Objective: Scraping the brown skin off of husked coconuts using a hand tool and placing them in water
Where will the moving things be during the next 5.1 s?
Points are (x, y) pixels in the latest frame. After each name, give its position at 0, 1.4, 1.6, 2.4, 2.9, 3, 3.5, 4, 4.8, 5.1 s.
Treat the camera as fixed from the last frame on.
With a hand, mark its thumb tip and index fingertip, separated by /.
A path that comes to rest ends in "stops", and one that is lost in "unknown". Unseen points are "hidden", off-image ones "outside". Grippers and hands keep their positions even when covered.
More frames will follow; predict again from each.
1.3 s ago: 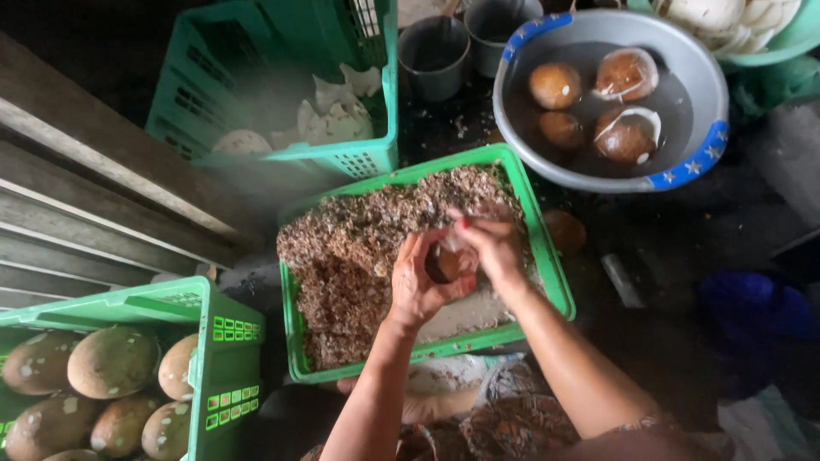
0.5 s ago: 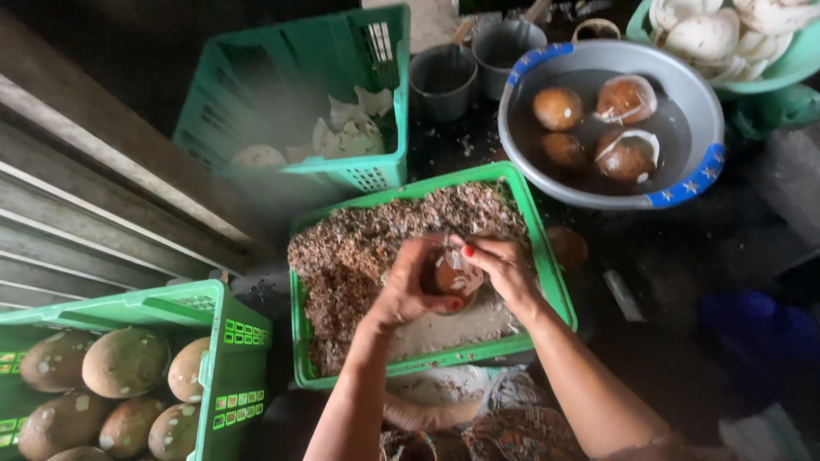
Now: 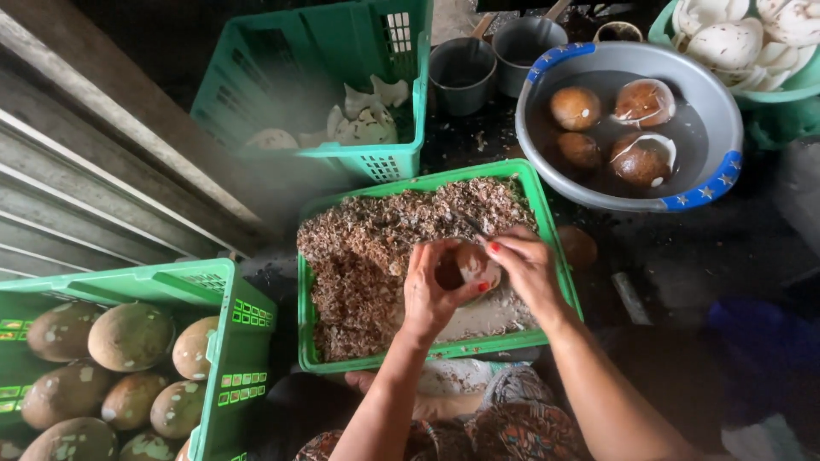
dark metal peeler: (477, 233) (469, 225) (468, 229) (526, 226) (531, 240) (527, 222) (491, 265) (464, 260) (482, 237) (445, 257)
curved piece of coconut meat: (466, 266) (459, 265) (454, 272) (460, 265) (458, 269) (457, 274) (456, 274) (451, 276) (464, 276) (450, 285)
whole brown husked coconut: hidden hidden hidden (467, 279) (466, 288) (468, 290) (464, 295) hidden hidden hidden
white cup-shaped coconut piece: hidden hidden hidden (510, 286) (501, 295) (504, 273) (464, 316) hidden hidden hidden
left hand: (488, 288)/(455, 246) (484, 288)/(458, 248) (483, 285)/(458, 250) (477, 283)/(455, 241) (481, 285)/(456, 245) (464, 274)/(446, 242) (454, 282)/(432, 248) (476, 296)/(444, 249) (491, 313)/(456, 249) (488, 299)/(458, 253)
right hand: (483, 251)/(479, 249) (471, 229)/(471, 231) (466, 240)/(466, 237) (517, 248)/(525, 245) (511, 281)/(522, 256) (520, 258)/(529, 242) (492, 266)/(487, 267) (462, 273)/(457, 250) (475, 241)/(471, 239) (456, 272)/(452, 258)

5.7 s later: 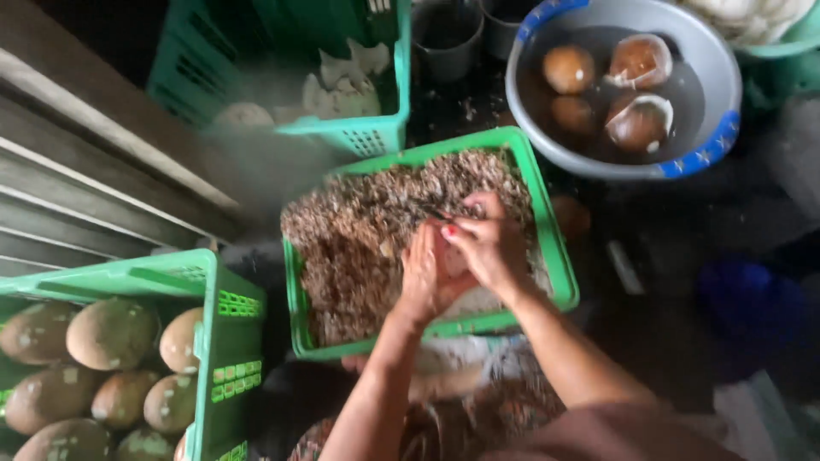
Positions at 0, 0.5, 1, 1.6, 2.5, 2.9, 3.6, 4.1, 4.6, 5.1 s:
dark metal peeler: (443, 216) (458, 215) (470, 209) (480, 205) (478, 202) (469, 211) (459, 220) (446, 218) (463, 224) (457, 221)
left hand: (483, 280)/(434, 221) (480, 282)/(452, 230) (487, 261)/(435, 227) (491, 277)/(450, 219) (493, 272)/(455, 221) (494, 278)/(449, 248) (495, 270)/(449, 241) (499, 274)/(449, 245) (495, 273)/(447, 248) (490, 276)/(446, 248)
right hand: (446, 233)/(451, 226) (460, 222)/(461, 219) (472, 220)/(471, 218) (482, 220)/(470, 215) (479, 214)/(474, 204) (474, 224)/(467, 214) (464, 230)/(461, 224) (449, 234)/(450, 225) (470, 228)/(465, 233) (459, 225)/(456, 228)

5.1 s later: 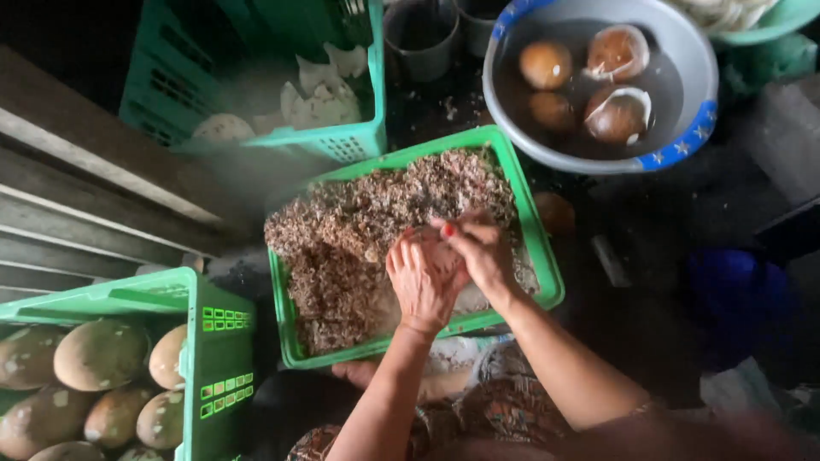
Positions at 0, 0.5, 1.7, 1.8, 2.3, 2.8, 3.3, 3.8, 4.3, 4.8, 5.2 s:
dark metal peeler: (438, 223) hidden (437, 212) (431, 213) (442, 218) (448, 211) (455, 202) (435, 246) (437, 232) (435, 223) (433, 205)
curved piece of coconut meat: (439, 255) (487, 178) (353, 66) (331, 106) stops
curved piece of coconut meat: (555, 214) (555, 214) (555, 214) (555, 214) (520, 218) (470, 224) (439, 251) (436, 255) (433, 247) (431, 247) (437, 244)
left hand: (474, 276)/(429, 250) (514, 182)/(489, 147) (407, 76)/(346, 37) (445, 86)/(389, 42) (559, 210)/(553, 200) (491, 228)/(482, 204) (446, 245)/(422, 216) (470, 275)/(448, 222) (465, 277)/(421, 213) (467, 269)/(427, 216) (468, 276)/(424, 217)
right hand: (439, 227)/(438, 230) (491, 201)/(478, 210) (443, 221)/(442, 228) (444, 224)/(442, 226) (447, 238)/(448, 237) (469, 204)/(461, 205) (465, 215)/(468, 205) (445, 262)/(440, 242) (446, 250)/(439, 237) (438, 238)/(437, 230) (445, 224)/(445, 213)

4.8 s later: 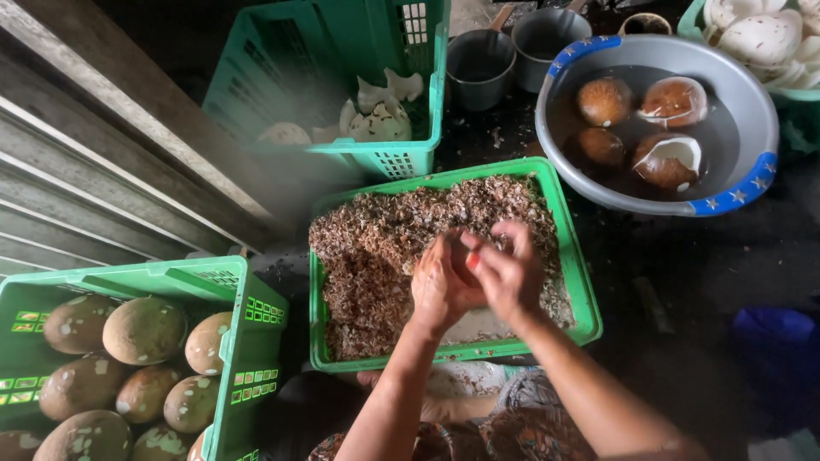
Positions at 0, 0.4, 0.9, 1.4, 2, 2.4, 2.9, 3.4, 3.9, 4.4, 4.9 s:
dark metal peeler: (471, 239) (472, 222) (467, 230) (438, 260) (436, 249) (478, 238) (454, 256) (469, 237) (479, 210) (457, 223) (454, 234)
left hand: (498, 289)/(463, 233) (498, 297)/(459, 233) (495, 296)/(466, 243) (489, 282)/(470, 242) (485, 291)/(471, 243) (496, 288)/(465, 251) (490, 285)/(461, 271) (491, 286)/(465, 263) (493, 280)/(468, 255) (489, 284)/(465, 260) (488, 285)/(461, 254)
right hand: (473, 254)/(472, 247) (481, 241)/(482, 231) (467, 245)/(466, 229) (460, 271)/(456, 253) (458, 259)/(460, 251) (489, 257)/(487, 247) (460, 269)/(456, 255) (475, 233)/(477, 230) (485, 229)/(493, 226) (459, 243)/(469, 233) (453, 252)/(458, 247)

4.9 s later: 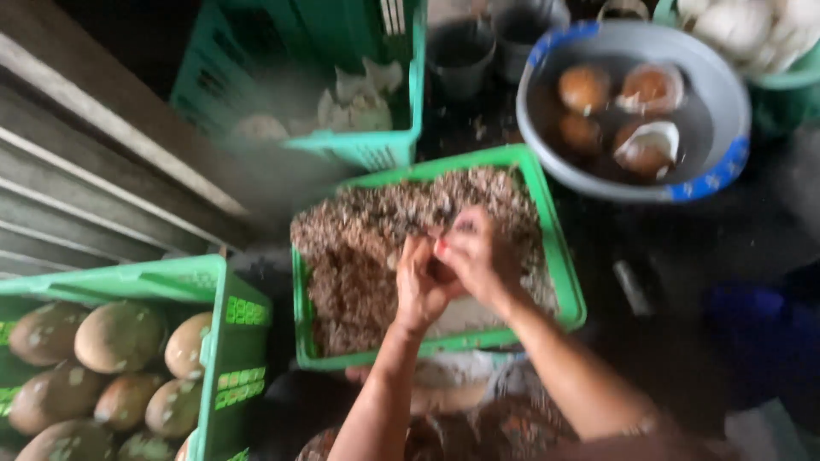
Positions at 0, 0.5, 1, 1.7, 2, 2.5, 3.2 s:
dark metal peeler: (441, 230) (468, 233) (458, 225) (440, 259) (456, 247) (461, 203) (473, 242)
curved piece of coconut meat: (445, 269) (454, 254) (453, 258) (451, 270) (448, 266) (462, 259) (454, 255)
left hand: (475, 281)/(448, 251) (481, 289)/(446, 227) (470, 290)/(452, 236) (470, 281)/(449, 240) (465, 288)/(445, 237) (475, 293)/(454, 243) (476, 291)/(449, 238)
right hand: (440, 248)/(445, 244) (468, 255)/(463, 253) (459, 235)/(459, 237) (459, 266)/(458, 262) (454, 261)/(453, 255) (467, 216)/(470, 207) (461, 257)/(460, 255)

